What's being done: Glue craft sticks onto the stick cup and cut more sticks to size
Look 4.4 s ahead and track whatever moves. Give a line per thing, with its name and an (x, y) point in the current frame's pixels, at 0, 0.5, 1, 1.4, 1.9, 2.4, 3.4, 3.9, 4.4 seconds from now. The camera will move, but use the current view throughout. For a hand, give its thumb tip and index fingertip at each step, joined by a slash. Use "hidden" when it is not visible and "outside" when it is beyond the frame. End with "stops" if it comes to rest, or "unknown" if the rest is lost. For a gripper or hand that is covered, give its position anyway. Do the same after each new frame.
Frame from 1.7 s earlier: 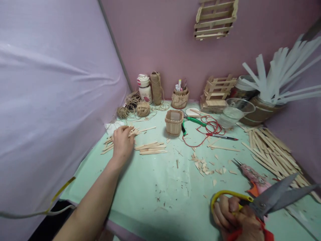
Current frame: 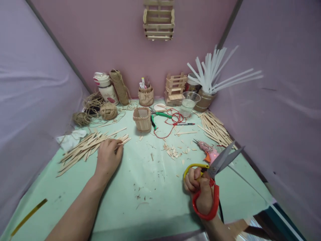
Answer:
red and yellow handled scissors: (210, 174) (157, 168) (109, 121) (121, 122) (108, 130) stops
square craft stick cup: (142, 119) (142, 119) (142, 119) (142, 119) (142, 119) (133, 120) (142, 143) (134, 138) (132, 140)
small bunch of cut craft sticks: (122, 141) (110, 147) stops
left hand: (122, 144)/(122, 143) (171, 195)/(161, 156) (116, 130)/(106, 117) (124, 128)/(121, 117) (141, 129)/(133, 102) (123, 117)/(131, 114) (120, 137)/(141, 131) (121, 139)/(136, 131) (117, 137)/(135, 129)
right hand: (202, 173)/(197, 180) (148, 178)/(148, 167) (151, 173)/(151, 163) (153, 172)/(153, 168) (148, 197)/(158, 206) unknown

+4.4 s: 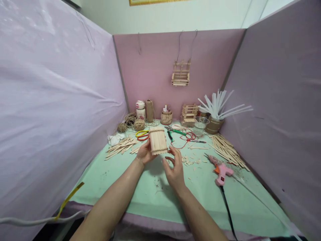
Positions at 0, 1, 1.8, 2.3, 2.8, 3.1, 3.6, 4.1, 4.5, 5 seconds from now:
square craft stick cup: (158, 141) (150, 138) (153, 139) (154, 140) (151, 139) (152, 141) (171, 138) (173, 138) (168, 139) (164, 141)
left hand: (151, 136)/(161, 134) (144, 134)/(155, 133) (147, 135)/(155, 134) (151, 138)/(161, 135) (150, 140)/(158, 135) (152, 139)/(160, 136) (148, 132)/(157, 132) (150, 133)/(159, 136) (151, 134)/(157, 135) (163, 144)/(162, 136)
right hand: (165, 158)/(169, 146) (184, 197)/(186, 210) (157, 210)/(155, 214) (163, 169)/(165, 161) (161, 157)/(163, 151) (159, 156)/(164, 147) (180, 137)/(173, 139) (182, 138)/(169, 140) (175, 142)/(173, 140) (159, 152)/(170, 139)

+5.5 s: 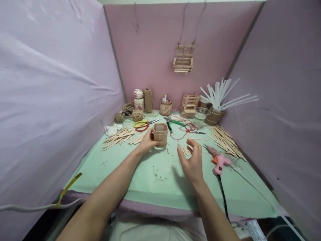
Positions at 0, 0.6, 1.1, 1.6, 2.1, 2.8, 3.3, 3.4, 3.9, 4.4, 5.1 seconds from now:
pink hot glue gun: (219, 159) (219, 159) (219, 159) (219, 159) (219, 159) (219, 159) (219, 159) (219, 159) (221, 157) (218, 149) (211, 156)
small wooden stick piece: hidden hidden hidden hidden (190, 151) (187, 152) (186, 153) (186, 152) (185, 153) (180, 147) (181, 148)
left hand: (163, 143)/(159, 127) (163, 146)/(160, 128) (178, 147)/(181, 147) (181, 147)/(183, 148) (194, 152)/(189, 151) (189, 154)/(188, 153) (189, 152)/(187, 154) (188, 152)/(186, 154) (187, 151)/(184, 153) (182, 145)/(179, 147) (182, 146)/(180, 147)
right hand: (180, 149)/(186, 140) (207, 154)/(210, 149) (213, 155)/(212, 154) (216, 163)/(214, 162) (203, 159)/(200, 160) (190, 154)/(188, 159) (193, 160)/(192, 163) (205, 161)/(204, 164) (216, 162)/(220, 171) (213, 157)/(214, 160) (203, 160)/(204, 159)

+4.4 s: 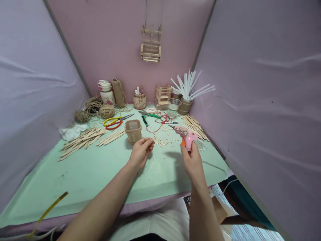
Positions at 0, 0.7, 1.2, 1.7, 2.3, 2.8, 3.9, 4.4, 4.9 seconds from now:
pink hot glue gun: (187, 137) (182, 144) (180, 151) (180, 152) (179, 152) (179, 152) (200, 151) (201, 150) (201, 154)
right hand: (183, 145)/(185, 147) (175, 149)/(176, 148) (175, 155)/(171, 156) (175, 156)/(173, 160) (175, 156)/(175, 161) (175, 156)/(174, 162) (194, 148)/(195, 154) (197, 151)/(201, 160) (188, 145)/(189, 145)

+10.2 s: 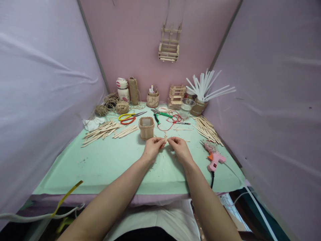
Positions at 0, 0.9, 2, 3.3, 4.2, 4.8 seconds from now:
square craft stick cup: (146, 127) (146, 127) (146, 127) (146, 128) (152, 134) (147, 131)
small wooden stick piece: (166, 140) (166, 140) (166, 139) (165, 137) (160, 131) (163, 137)
small wooden stick piece: (168, 141) (167, 140) (167, 140) (167, 138) (161, 131) (164, 138)
left hand: (167, 139)/(166, 141) (167, 140)/(166, 142) (167, 140)/(165, 142) (149, 140)/(140, 125) (158, 140)/(152, 128) (152, 142)/(146, 125)
right hand: (167, 139)/(168, 143) (167, 139)/(168, 143) (167, 139)/(168, 143) (168, 136)/(168, 141) (161, 129)/(161, 132) (166, 135)/(165, 140)

